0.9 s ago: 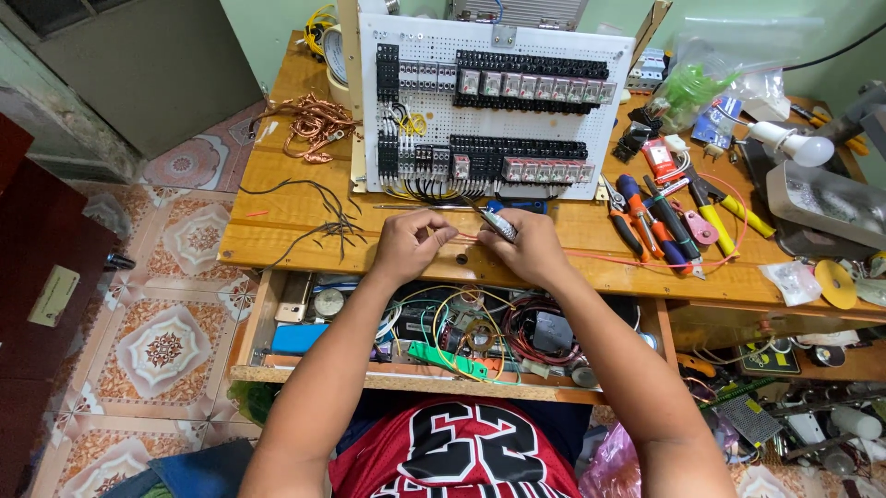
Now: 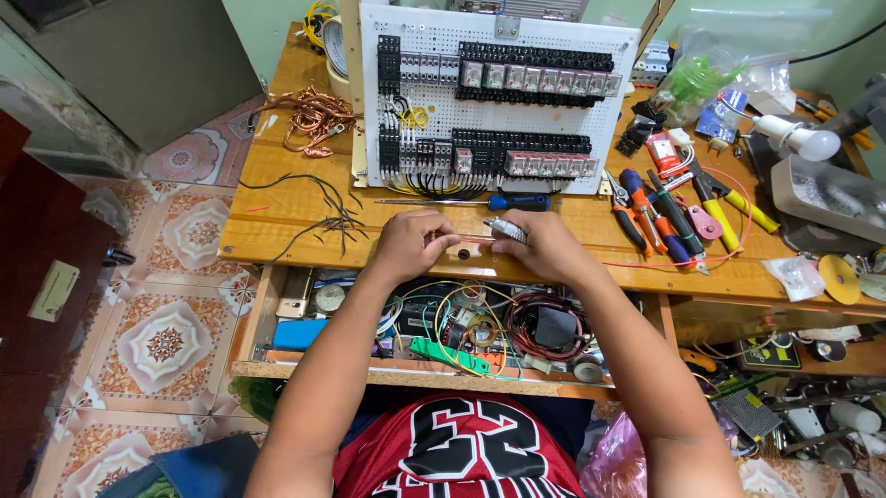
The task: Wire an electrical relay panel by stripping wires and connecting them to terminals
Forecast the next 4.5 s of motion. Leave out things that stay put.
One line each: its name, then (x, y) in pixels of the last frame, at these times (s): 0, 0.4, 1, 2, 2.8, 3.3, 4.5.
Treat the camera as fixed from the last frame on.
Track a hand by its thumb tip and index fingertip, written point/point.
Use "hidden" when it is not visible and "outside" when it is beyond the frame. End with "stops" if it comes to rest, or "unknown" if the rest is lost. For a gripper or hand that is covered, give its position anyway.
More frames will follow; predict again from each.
silver utility knife: (508, 230) (527, 228) (532, 225) (558, 217) stops
long thin red wire: (620, 264) (642, 267) (627, 265) (632, 280) (635, 258) (638, 258) (622, 253)
short red wire piece: (473, 242) (476, 252) (478, 244) (479, 246) (496, 241) (495, 241) (456, 237)
left hand: (458, 238)/(454, 238) (449, 245)/(445, 243) (447, 236)/(445, 234) (462, 243)/(452, 240) (457, 238)/(446, 237) (452, 242)/(446, 240) (433, 236)/(434, 232)
right hand: (491, 248)/(498, 235) (517, 233)/(526, 218) (513, 238)/(524, 215) (496, 248)/(503, 247) (539, 241)/(546, 245) (542, 240)/(550, 241) (475, 262)/(474, 240)

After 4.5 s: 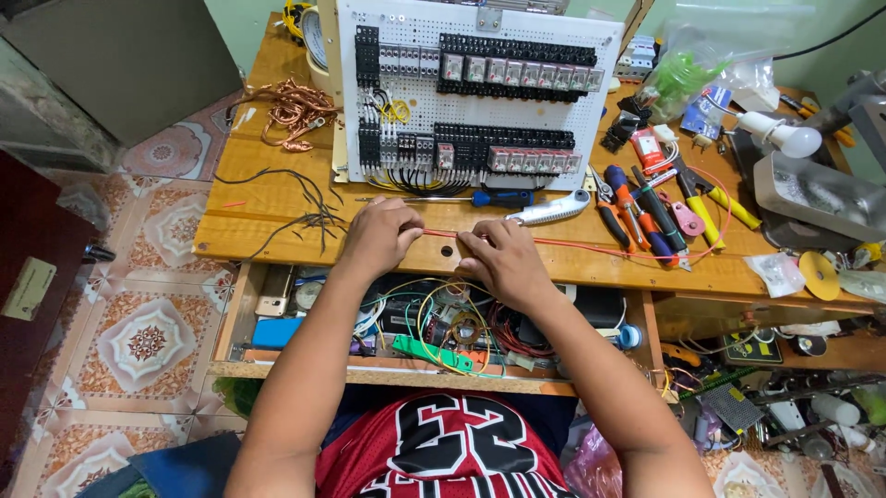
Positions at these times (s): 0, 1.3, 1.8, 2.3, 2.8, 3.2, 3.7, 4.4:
silver utility knife: (550, 210) (532, 217) (533, 218) (536, 218) (487, 221) hidden hidden hidden
long thin red wire: (609, 250) (629, 255) (630, 254) (651, 257) (622, 253) (585, 246) (574, 245) (576, 250)
short red wire piece: (443, 234) (460, 234) (459, 233) (461, 234) (452, 234) (428, 229) (422, 230) (420, 232)
left hand: (420, 233)/(420, 229) (395, 242)/(411, 237) (393, 235)/(413, 237) (394, 236)/(414, 236) (394, 235)/(413, 235) (400, 232)/(413, 233) stops
right hand: (461, 260)/(461, 237) (527, 225)/(520, 204) (531, 227)/(528, 202) (542, 234)/(534, 210) (483, 227)/(481, 213) (443, 236)/(441, 229) stops

